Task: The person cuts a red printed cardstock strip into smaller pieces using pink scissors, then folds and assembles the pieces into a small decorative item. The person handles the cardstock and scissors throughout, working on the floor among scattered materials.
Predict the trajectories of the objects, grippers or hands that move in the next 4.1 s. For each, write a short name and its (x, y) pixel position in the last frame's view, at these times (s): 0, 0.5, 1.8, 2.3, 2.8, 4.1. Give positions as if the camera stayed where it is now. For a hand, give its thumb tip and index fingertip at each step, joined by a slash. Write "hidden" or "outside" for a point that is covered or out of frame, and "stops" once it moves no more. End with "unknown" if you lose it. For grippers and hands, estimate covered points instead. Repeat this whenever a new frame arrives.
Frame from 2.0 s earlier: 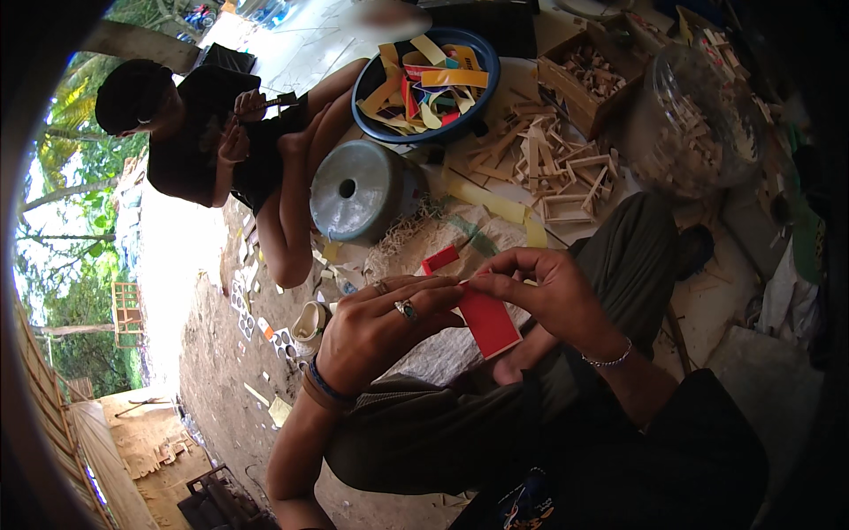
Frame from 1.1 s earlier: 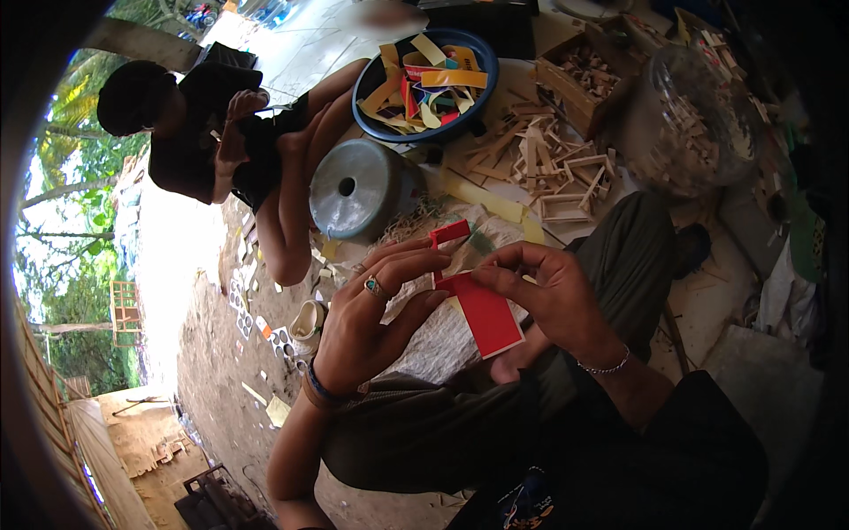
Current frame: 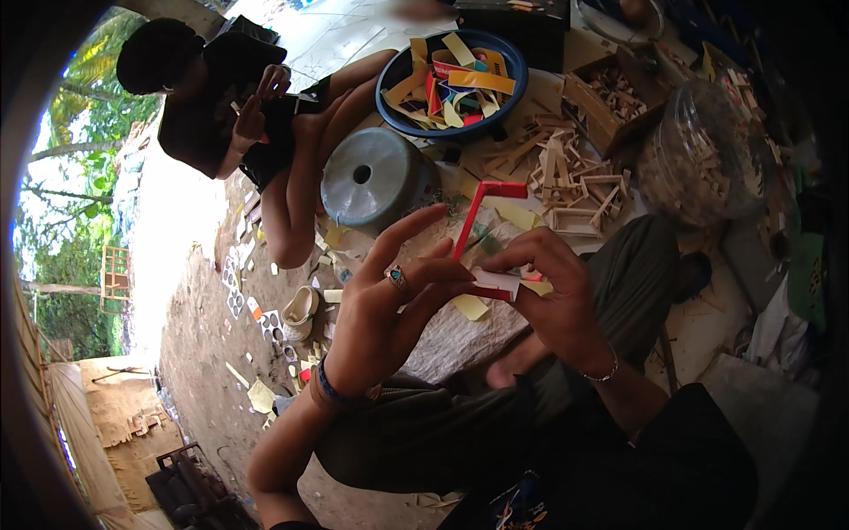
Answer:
red U-shaped cardstock-covered piece: (468, 238) (462, 223) (460, 249) (470, 263) (471, 274) (466, 276)
left hand: (454, 287)/(460, 270) (458, 318)/(449, 252) (451, 281)/(449, 246) (448, 277)/(453, 258) (449, 270)/(457, 251) (458, 277)/(461, 237)
right hand: (493, 290)/(489, 258) (510, 293)/(493, 270) (498, 275)/(497, 254) (498, 267)/(496, 249) (499, 277)/(489, 260) (510, 270)/(503, 259)

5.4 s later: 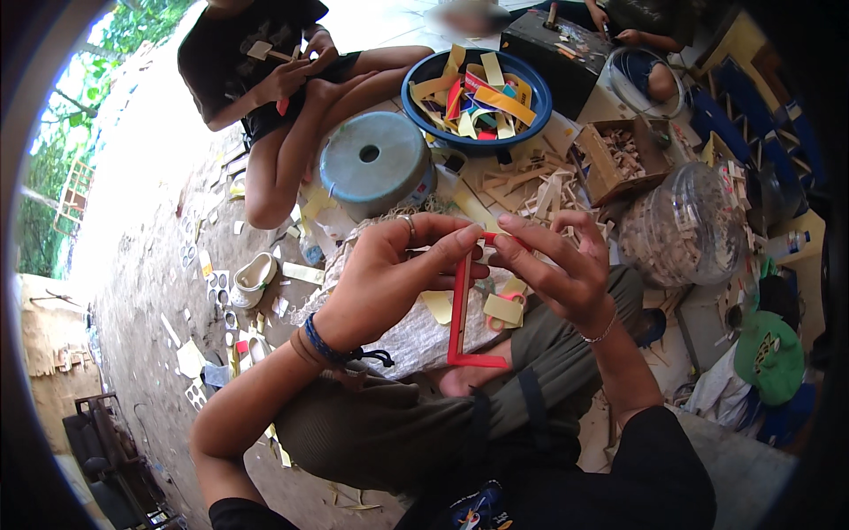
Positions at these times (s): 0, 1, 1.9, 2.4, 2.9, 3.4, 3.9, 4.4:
red U-shaped cardstock-covered piece: (460, 302) (473, 294) (471, 185) (495, 187) (477, 184) (476, 184) (464, 186) (489, 193)
left hand: (467, 235)/(475, 231) (464, 258)/(462, 229) (485, 300)/(493, 238) (479, 282)/(496, 264) (468, 279)/(490, 262) (461, 285)/(486, 260) (456, 282)/(482, 252) (450, 285)/(478, 259)
right hand: (509, 262)/(502, 247) (502, 245)/(489, 223) (491, 270)/(492, 243) (489, 289)/(503, 249) (489, 297)/(506, 275) (488, 291)/(508, 268) (491, 279)/(510, 255) (503, 322)/(521, 300)

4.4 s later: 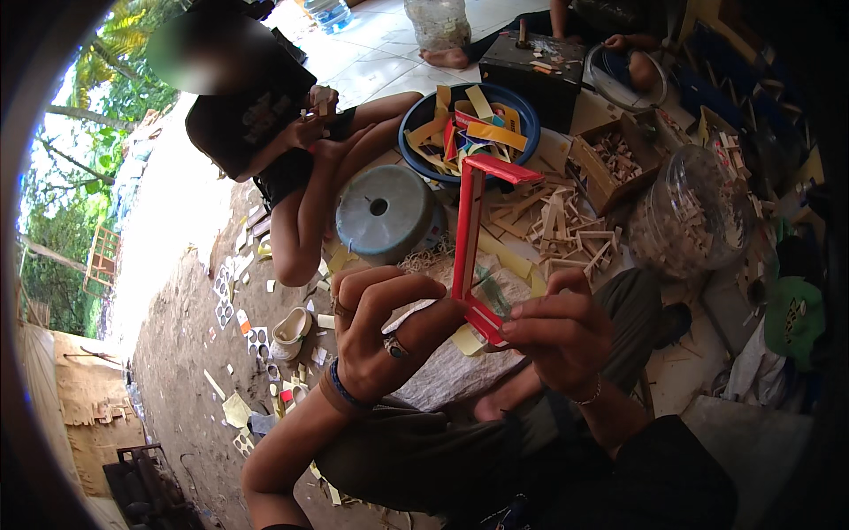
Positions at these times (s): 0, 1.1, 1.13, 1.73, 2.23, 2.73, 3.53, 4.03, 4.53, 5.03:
red U-shaped cardstock-covered piece: (467, 238) (472, 239) (473, 239) (440, 241) (431, 258) (448, 273) (471, 257) (492, 270) stops
pink-handled scissors: (512, 338) (512, 338) (512, 338) (512, 338) (512, 338) (519, 332) (547, 328) (540, 341) (533, 344) (531, 342)
long yellow-backed paper strip: (509, 258) (509, 258) (509, 258) (509, 258) (513, 272) (528, 266) stops
left hand: (449, 321)/(462, 298) (461, 319)/(464, 301) (463, 318)/(464, 301) (466, 296)/(461, 267) (445, 278)/(445, 271) (425, 262)/(433, 256) (472, 323)/(452, 270) (478, 340)/(477, 296) (479, 341)/(481, 313) (480, 337)/(481, 310)
right hand: (497, 347)/(505, 327) (500, 332)/(513, 312) (501, 329)/(513, 310) (518, 321)/(516, 291) (547, 296)/(561, 288) (529, 347)/(541, 338) (525, 379)/(545, 330) (521, 388)/(544, 334) (535, 388)/(556, 348) (539, 386)/(557, 349)

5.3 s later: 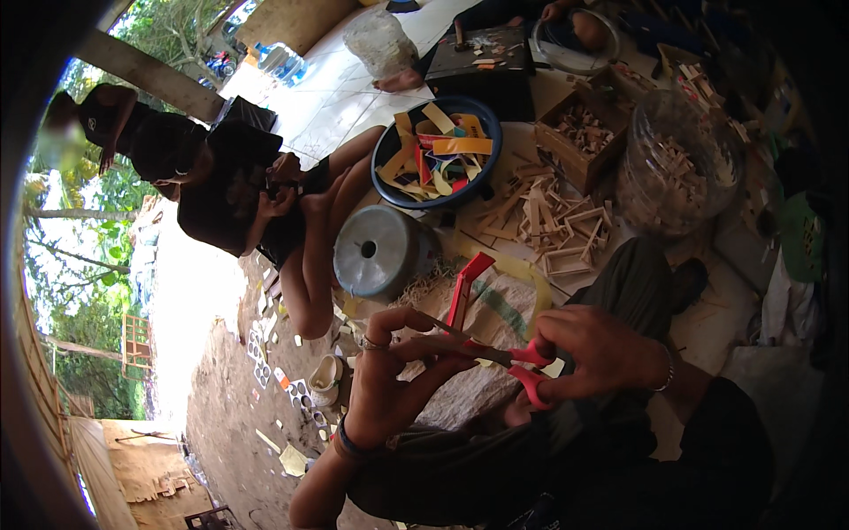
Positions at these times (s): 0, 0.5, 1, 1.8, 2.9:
red U-shaped cardstock-covered piece: (460, 299) (454, 299) (429, 282) (407, 256) hidden
pink-handled scissors: (504, 358) (512, 304) (528, 338) (530, 347) (530, 347)
left hand: (456, 367)/(451, 334) (453, 364)/(428, 325) (447, 366)/(431, 355) (341, 267)/(356, 248) (448, 343)/(467, 338)
right hand: (538, 389)/(554, 354) (531, 351)/(542, 310) (534, 356)/(542, 327) (452, 278)/(451, 237) (500, 329)/(507, 322)

